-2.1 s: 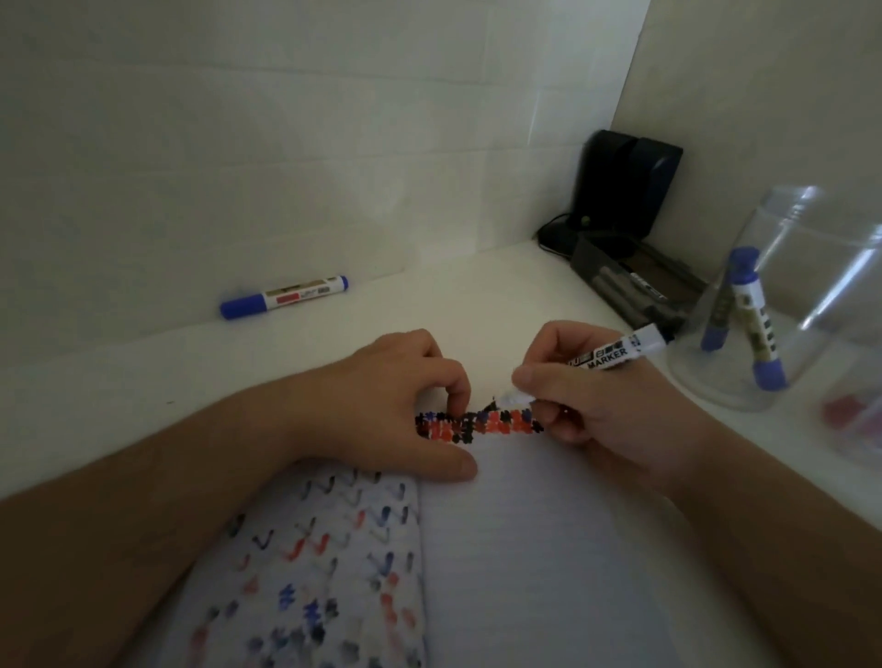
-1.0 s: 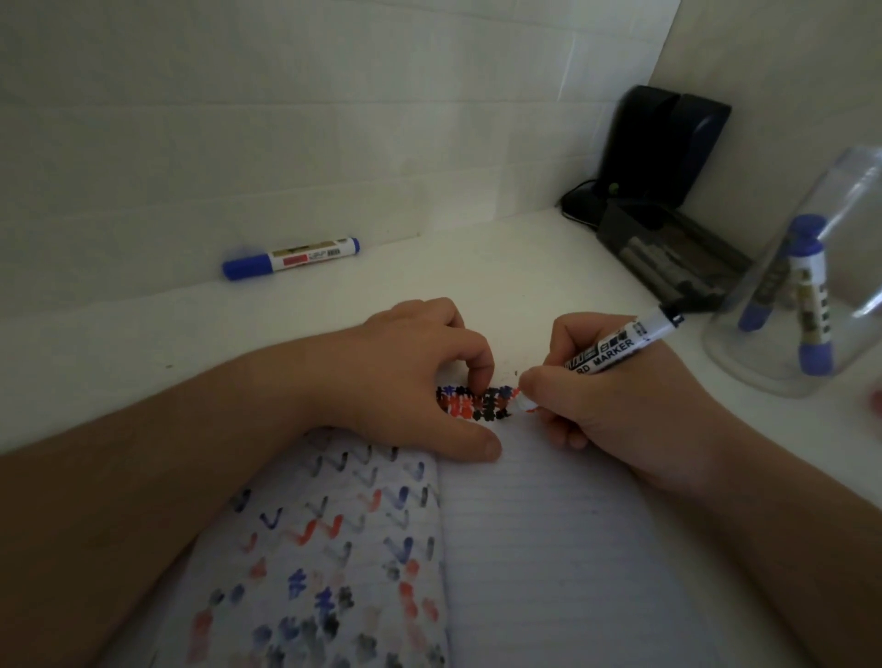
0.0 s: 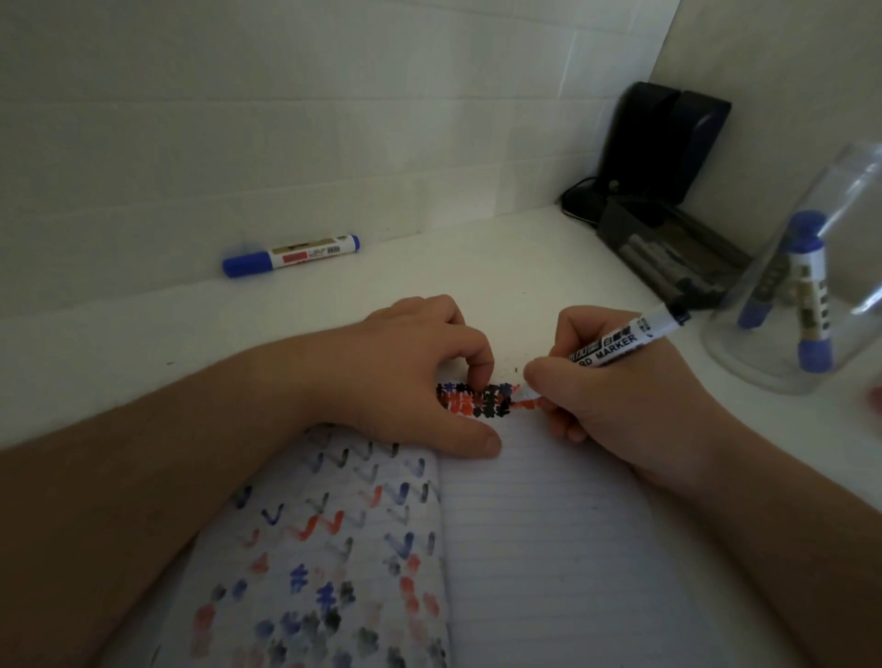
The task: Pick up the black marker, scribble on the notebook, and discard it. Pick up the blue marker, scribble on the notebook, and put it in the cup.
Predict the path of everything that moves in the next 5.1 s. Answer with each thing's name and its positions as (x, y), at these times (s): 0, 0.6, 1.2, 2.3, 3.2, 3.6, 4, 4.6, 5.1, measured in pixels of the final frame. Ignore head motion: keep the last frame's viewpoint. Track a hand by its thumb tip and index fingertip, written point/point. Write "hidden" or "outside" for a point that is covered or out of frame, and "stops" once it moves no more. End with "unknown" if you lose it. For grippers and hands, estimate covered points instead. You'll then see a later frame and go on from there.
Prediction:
black marker with white barrel: (601, 353) (629, 301) (588, 306) (550, 315) hidden hidden hidden hidden hidden
blue marker with white and gold barrel: (292, 255) (292, 255) (292, 255) (292, 255) (292, 255) (291, 260) (364, 258) (613, 309) (617, 309)
left hand: (504, 446)/(489, 389) (458, 305)/(452, 252) (489, 337)/(466, 275) (505, 252)/(491, 299) (495, 323)/(517, 303) (337, 281)/(347, 245) (378, 254)/(369, 244) (560, 321)/(562, 311) (562, 307)/(588, 292)
right hand: (530, 372)/(564, 385) (581, 293)/(592, 296) (607, 303)/(598, 301) (540, 319)/(559, 324) (653, 242)/(663, 245) (523, 279)/(511, 250) (562, 295)/(554, 282) (566, 272)/(522, 272) (576, 268)/(521, 267)

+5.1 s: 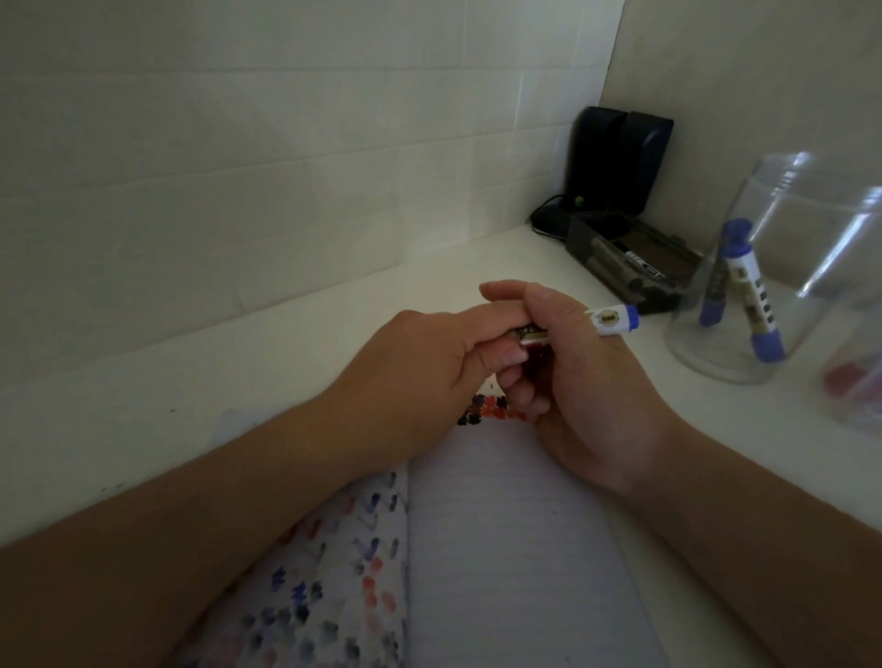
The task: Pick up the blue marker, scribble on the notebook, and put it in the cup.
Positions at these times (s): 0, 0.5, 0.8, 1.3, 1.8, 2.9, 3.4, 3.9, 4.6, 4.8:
blue marker with white and gold barrel: (560, 328) (597, 337) (564, 366) (565, 366) (568, 366) (608, 314) (553, 324) (530, 314) (523, 318) (555, 299)
left hand: (515, 329)/(541, 312) (490, 448)/(489, 385) (487, 467)/(489, 396) (487, 465)/(489, 396) (486, 468)/(487, 398) (442, 340)/(436, 297) (464, 355)/(472, 317) (470, 296)/(481, 314) (487, 308)/(489, 320) (516, 318)/(530, 295)
right hand: (527, 292)/(478, 295) (520, 348)/(553, 362) (494, 387)/(533, 392) (496, 391)/(540, 397) (501, 392)/(542, 394) (544, 304)/(558, 318) (552, 318)/(510, 319) (527, 331)/(532, 315) (526, 320)/(541, 320) (584, 300)/(591, 299)

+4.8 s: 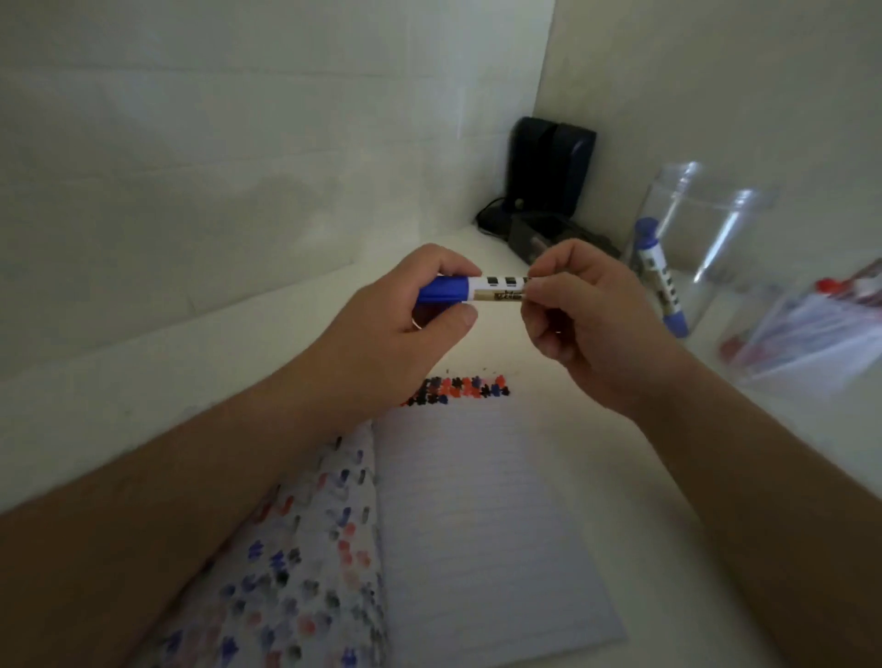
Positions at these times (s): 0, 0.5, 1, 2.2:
blue marker with white and gold barrel: (502, 289) (870, 97) (673, 283) (673, 283)
left hand: (468, 302)/(479, 282) (496, 407)/(535, 389) (496, 410)/(529, 398) (417, 476)/(426, 392)
right hand: (526, 287)/(531, 285) outside (768, 180)/(793, 141) (474, 458)/(479, 371)

